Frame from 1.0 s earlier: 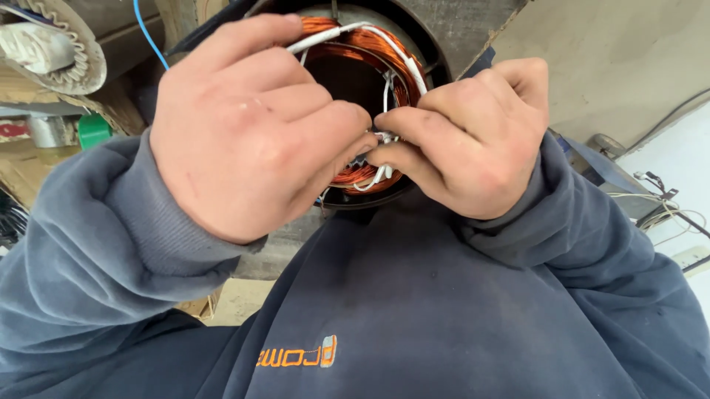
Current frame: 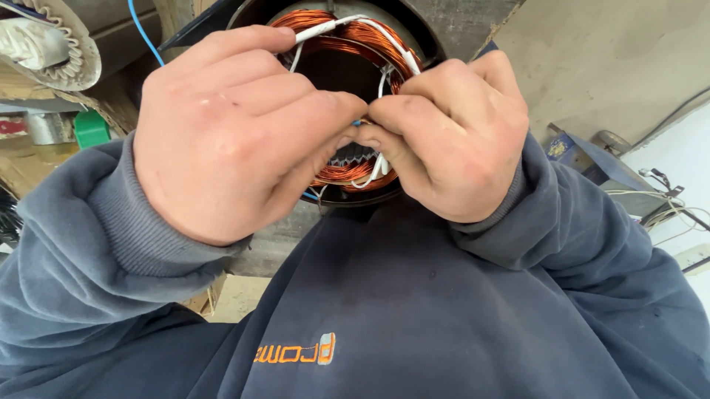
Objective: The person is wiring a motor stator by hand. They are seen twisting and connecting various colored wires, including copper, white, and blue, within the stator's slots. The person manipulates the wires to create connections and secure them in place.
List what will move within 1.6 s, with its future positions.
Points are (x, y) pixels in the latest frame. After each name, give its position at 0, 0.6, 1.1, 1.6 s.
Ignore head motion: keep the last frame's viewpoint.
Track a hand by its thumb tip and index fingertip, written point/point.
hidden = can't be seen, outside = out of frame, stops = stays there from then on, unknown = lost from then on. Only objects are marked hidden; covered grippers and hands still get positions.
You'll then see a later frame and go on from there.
blue and white wire splice: (359, 123) (378, 128) (387, 124) (390, 125)
left hand: (342, 130)/(347, 107) (357, 138)/(367, 110) (346, 137)/(379, 106) (368, 127)/(375, 101)
right hand: (362, 130)/(376, 107) (378, 141)/(389, 114) (385, 135)/(399, 109) (386, 133)/(399, 111)

